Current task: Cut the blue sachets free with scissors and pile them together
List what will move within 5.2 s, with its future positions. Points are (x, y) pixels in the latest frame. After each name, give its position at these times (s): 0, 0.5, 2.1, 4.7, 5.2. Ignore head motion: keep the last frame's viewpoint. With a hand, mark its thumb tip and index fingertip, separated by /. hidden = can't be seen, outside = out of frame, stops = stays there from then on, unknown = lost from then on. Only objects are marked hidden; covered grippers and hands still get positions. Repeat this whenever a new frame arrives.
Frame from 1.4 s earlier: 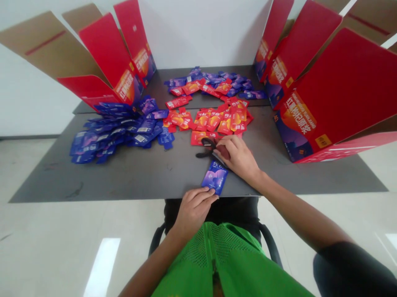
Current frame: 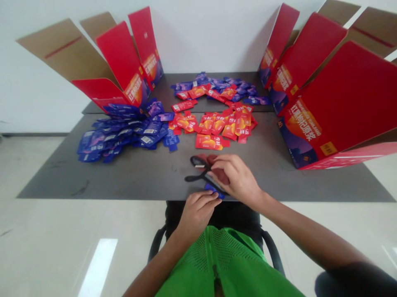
brown cloth with black trim: (212, 172) (247, 148) (261, 158) (256, 160) (262, 161)
blue sachet: (215, 189) (221, 179) hidden hidden hidden
blue sachet: (259, 101) (259, 101) (259, 101) (263, 93) (256, 129)
left hand: (215, 206)/(222, 202) (219, 206)/(226, 195) (161, 114)/(156, 109) (269, 92)/(265, 87) (261, 115)/(260, 113)
right hand: (214, 175)/(212, 168) (244, 147)/(247, 140) (259, 159)/(262, 154) (256, 158)/(254, 158) (260, 157)/(260, 155)

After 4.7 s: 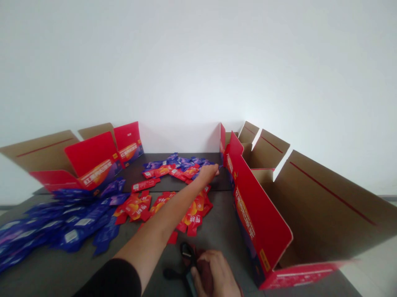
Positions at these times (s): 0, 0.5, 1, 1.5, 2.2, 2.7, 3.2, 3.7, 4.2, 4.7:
brown cloth with black trim: (197, 271) (201, 274) (203, 273) (201, 271) outside outside outside (135, 290) outside outside
blue sachet: (216, 173) (164, 242) outside outside outside outside outside outside outside outside
left hand: (220, 173)/(218, 168) (185, 212)/(192, 205) outside/(152, 271) outside outside outside outside outside outside outside
right hand: (195, 268)/(199, 264) (197, 268)/(201, 260) (196, 267)/(206, 258) (195, 269)/(206, 257) outside outside outside/(129, 289) (132, 292)/(135, 280) outside/(126, 291) outside

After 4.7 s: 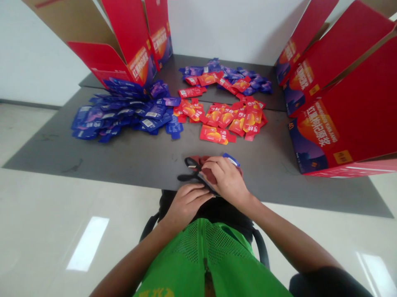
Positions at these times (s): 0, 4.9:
left hand: (207, 201)/(214, 196) (261, 90)/(258, 84)

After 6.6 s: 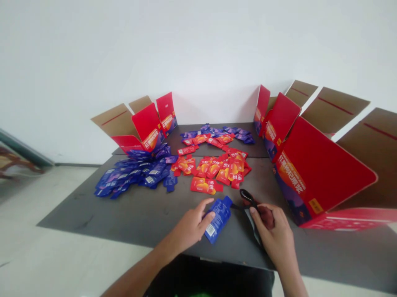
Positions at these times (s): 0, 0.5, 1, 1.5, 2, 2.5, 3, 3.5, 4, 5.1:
brown cloth with black trim: (259, 214) (258, 214) (244, 211) (219, 202) (214, 205) (208, 215) (203, 221) (203, 223) (205, 215) (233, 194)
blue sachet: (217, 219) (220, 225) (217, 225) (215, 228) (214, 230) (213, 236) (218, 218) (223, 202) (212, 236) (216, 225)
left hand: (214, 213)/(213, 201) (215, 224)/(212, 212) (208, 266)/(214, 252) (208, 261)/(215, 250) (209, 260)/(215, 249) (208, 260)/(214, 250) (208, 260)/(213, 252) (209, 260)/(215, 251) (209, 260)/(215, 250) (211, 265)/(216, 247)
right hand: (253, 210)/(259, 208) (252, 210)/(258, 208) (240, 211)/(245, 205) (217, 205)/(219, 198) (211, 208)/(212, 202) (208, 216)/(208, 209) (206, 222)/(204, 215) (205, 224)/(204, 217) (206, 217)/(204, 211) (232, 194)/(233, 189)

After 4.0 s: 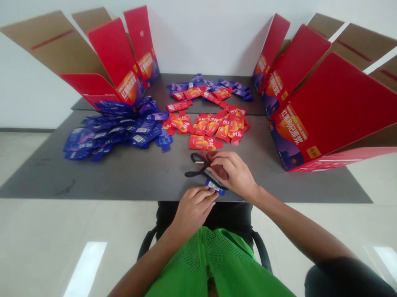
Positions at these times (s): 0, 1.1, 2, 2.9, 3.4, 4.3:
brown cloth with black trim: (212, 168) (239, 147) (272, 162) (210, 181) (204, 183) (231, 158)
blue sachet: (215, 186) (220, 176) (216, 179) (231, 169) (228, 169) (214, 180)
left hand: (214, 202)/(219, 195) (216, 206)/(221, 193) (206, 187)/(206, 186) (206, 208)/(210, 199) (204, 207)/(210, 202) (205, 206)/(212, 199)
right hand: (212, 170)/(211, 164) (237, 148)/(239, 143) (269, 160)/(276, 158) (210, 180)/(209, 175) (203, 182)/(204, 176) (228, 159)/(229, 154)

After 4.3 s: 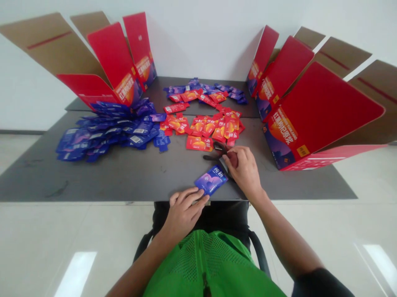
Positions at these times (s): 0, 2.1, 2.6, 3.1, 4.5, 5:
brown cloth with black trim: (228, 157) hidden hidden (253, 164) hidden hidden
blue sachet: (212, 179) (142, 90) (146, 101) hidden hidden hidden
left hand: (202, 204)/(209, 197) (154, 100)/(151, 96) (149, 107)/(144, 102) (155, 109)/(155, 107) (245, 103)/(244, 98) (242, 103)/(241, 99)

